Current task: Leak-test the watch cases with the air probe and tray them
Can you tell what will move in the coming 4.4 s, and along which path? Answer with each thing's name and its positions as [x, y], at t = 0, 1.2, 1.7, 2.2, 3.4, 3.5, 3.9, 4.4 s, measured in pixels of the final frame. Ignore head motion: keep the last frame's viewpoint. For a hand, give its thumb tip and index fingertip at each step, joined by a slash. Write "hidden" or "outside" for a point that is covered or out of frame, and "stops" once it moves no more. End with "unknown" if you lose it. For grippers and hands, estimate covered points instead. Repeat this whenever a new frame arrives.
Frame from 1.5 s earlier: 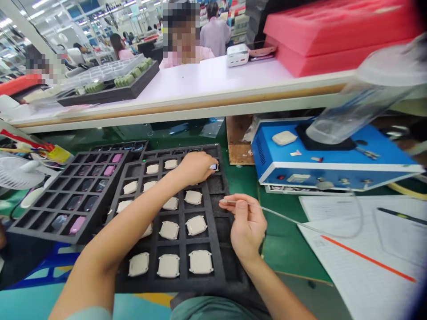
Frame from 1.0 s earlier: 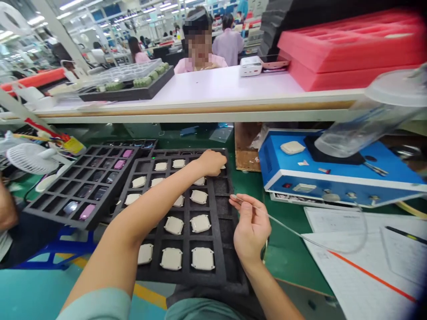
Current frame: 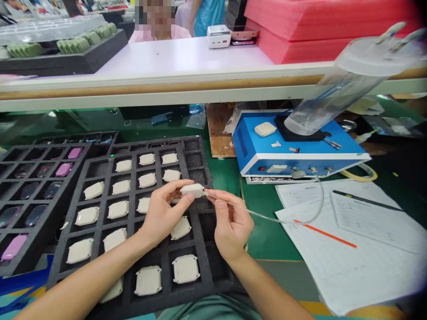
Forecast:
right hand: [218, 202]/[214, 196] [219, 198]/[214, 193] [219, 195]/[213, 191] [219, 193]/[213, 188] [218, 196]/[213, 193] [219, 196]/[213, 193] [219, 193]/[213, 190] [220, 191]/[213, 188]

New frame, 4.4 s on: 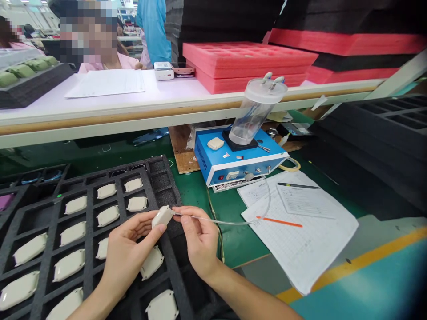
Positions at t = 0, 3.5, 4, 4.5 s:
air probe with clear tube: [180, 214] hidden [181, 229] [181, 229]
black foam tray of cream cases: [88, 253] outside hidden hidden
black foam tray of dark-faced cases: hidden hidden [104, 287] [126, 278]
left hand: [168, 224]/[161, 213] outside outside outside
right hand: [185, 215]/[178, 213] outside unknown

